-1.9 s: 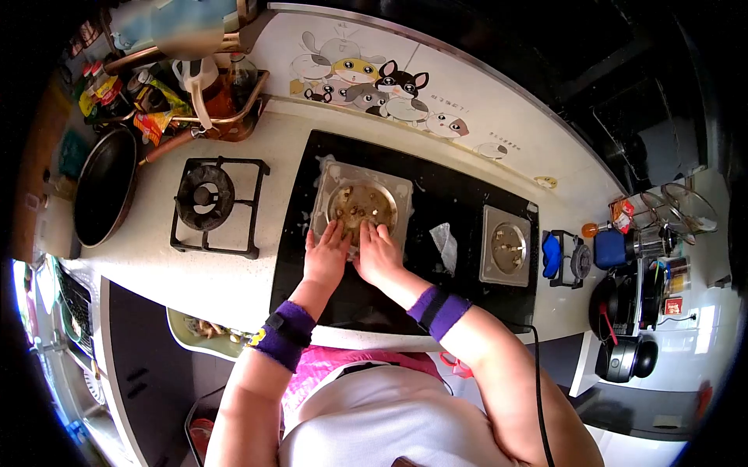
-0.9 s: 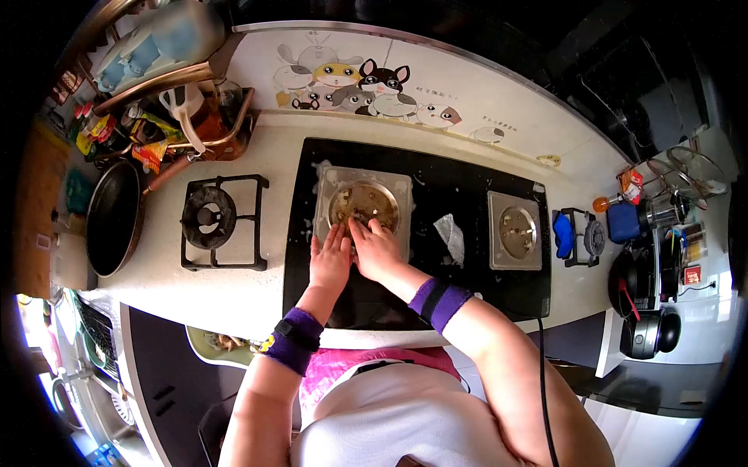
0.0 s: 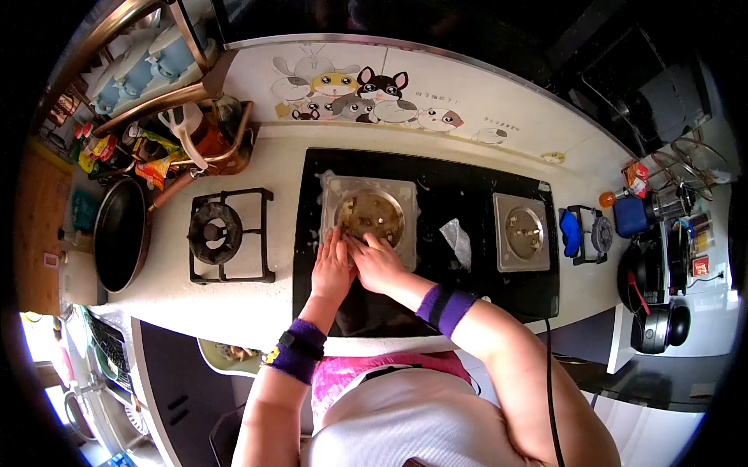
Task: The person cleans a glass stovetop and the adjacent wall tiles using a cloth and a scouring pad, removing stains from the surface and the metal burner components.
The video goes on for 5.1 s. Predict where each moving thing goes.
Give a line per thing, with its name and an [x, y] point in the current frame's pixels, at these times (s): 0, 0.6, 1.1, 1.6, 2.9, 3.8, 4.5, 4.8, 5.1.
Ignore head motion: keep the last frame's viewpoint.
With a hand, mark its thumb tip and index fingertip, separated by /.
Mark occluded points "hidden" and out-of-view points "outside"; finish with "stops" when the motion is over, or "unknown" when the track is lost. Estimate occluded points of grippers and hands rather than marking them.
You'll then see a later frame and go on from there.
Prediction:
small grey scouring pad: [354, 238] hidden hidden [349, 231] [369, 236] [372, 233] [392, 245] [399, 237] [396, 223]
left hand: [352, 264]/[342, 234] [348, 265]/[337, 234] [349, 265]/[336, 236] [350, 265]/[340, 243] [351, 267]/[340, 246] [352, 268]/[340, 245] [351, 268]/[348, 247] [352, 268]/[355, 247] [354, 269]/[357, 246]
right hand: [359, 264]/[348, 238] [349, 255]/[342, 229] [351, 256]/[342, 231] [357, 261]/[348, 234] [370, 263]/[370, 241] [367, 259]/[367, 241] [404, 257]/[395, 247] [414, 245]/[400, 238] [412, 235]/[396, 225]

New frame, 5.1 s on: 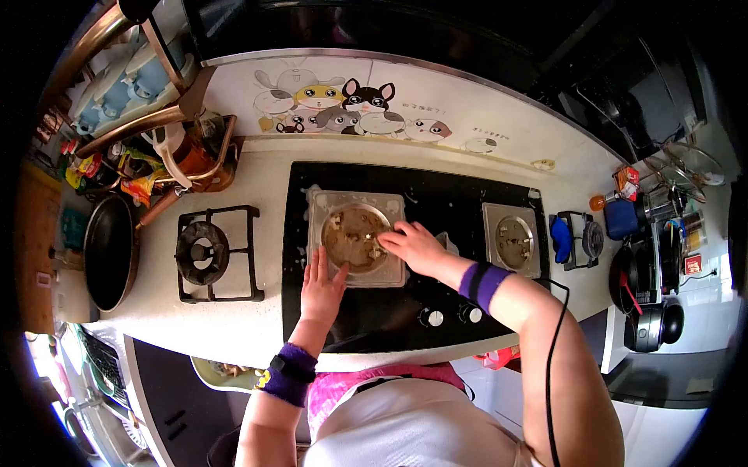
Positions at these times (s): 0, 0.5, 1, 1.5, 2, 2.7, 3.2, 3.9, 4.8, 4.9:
small grey scouring pad: [385, 238] [381, 217] hidden hidden hidden [367, 193] [379, 195] [395, 204] [403, 261] [402, 237]
left hand: [343, 285]/[345, 263] [353, 283]/[348, 253] [356, 283]/[351, 252] stops
right hand: [401, 250]/[384, 241] [397, 236]/[378, 224] [368, 216]/[348, 215] [370, 224]/[349, 222] [340, 206]/[320, 202] [388, 211]/[365, 197] [398, 213]/[376, 197] [400, 230]/[393, 202] [398, 287]/[398, 261] [398, 263]/[400, 239]

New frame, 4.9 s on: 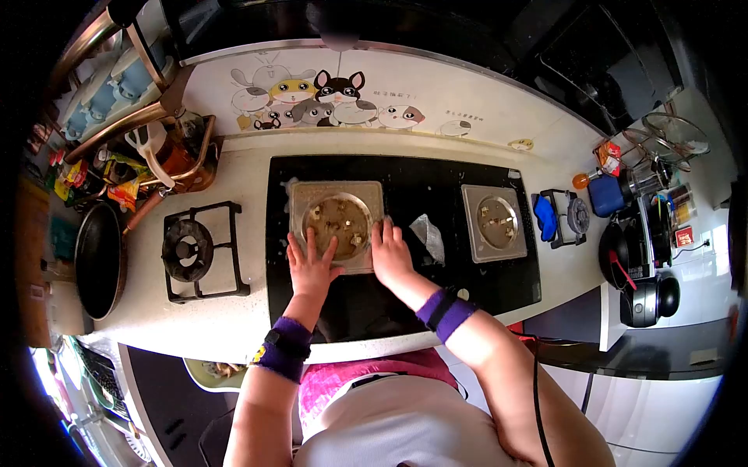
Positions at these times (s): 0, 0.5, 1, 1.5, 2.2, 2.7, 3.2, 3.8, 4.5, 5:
small grey scouring pad: [382, 222] [322, 259] [321, 261] [283, 233] [287, 225] [284, 237] [276, 301] [355, 278] [314, 316] [422, 321]
left hand: [341, 270]/[335, 238] [311, 280]/[314, 257] [313, 303]/[312, 281] [299, 305]/[290, 286] [302, 309]/[291, 286] [301, 309]/[293, 286] [297, 324]/[296, 322] [292, 324]/[291, 316] [301, 320]/[299, 295] [373, 322]/[379, 296]
right hand: [380, 248]/[380, 224] [337, 285]/[322, 263] [338, 289]/[320, 269] [295, 251]/[287, 232] [289, 247]/[288, 224] [290, 262]/[284, 237] [299, 318]/[276, 302] [371, 296]/[355, 277] [332, 331]/[312, 321] [436, 330]/[427, 317]

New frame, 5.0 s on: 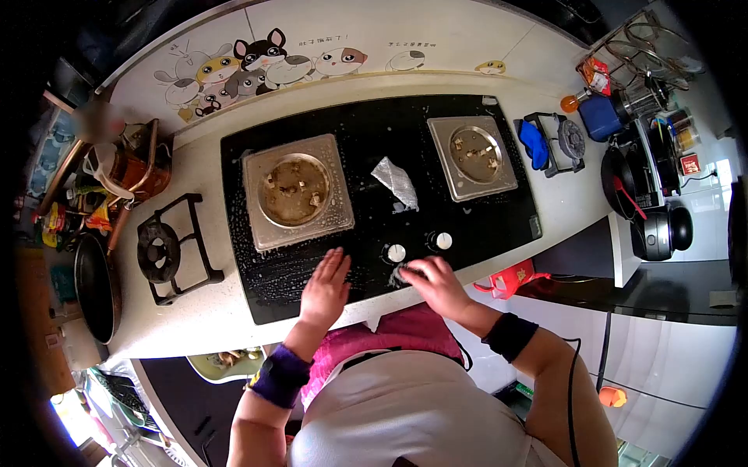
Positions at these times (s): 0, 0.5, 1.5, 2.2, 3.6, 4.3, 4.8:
small grey scouring pad: [399, 277] [394, 252] [396, 249] [393, 252] [400, 245] [404, 235] [461, 245]
left hand: [346, 285]/[347, 256] [392, 265]/[390, 242] [395, 265]/[390, 247] [394, 265]/[391, 245] [395, 265]/[390, 243] [393, 265]/[390, 241] [438, 256]/[434, 230]
right hand: [418, 284]/[403, 271] [404, 261]/[397, 255] [397, 247]/[398, 247] [393, 255]/[396, 253] [394, 246]/[400, 245] [398, 237]/[405, 235] [450, 249]/[455, 241]

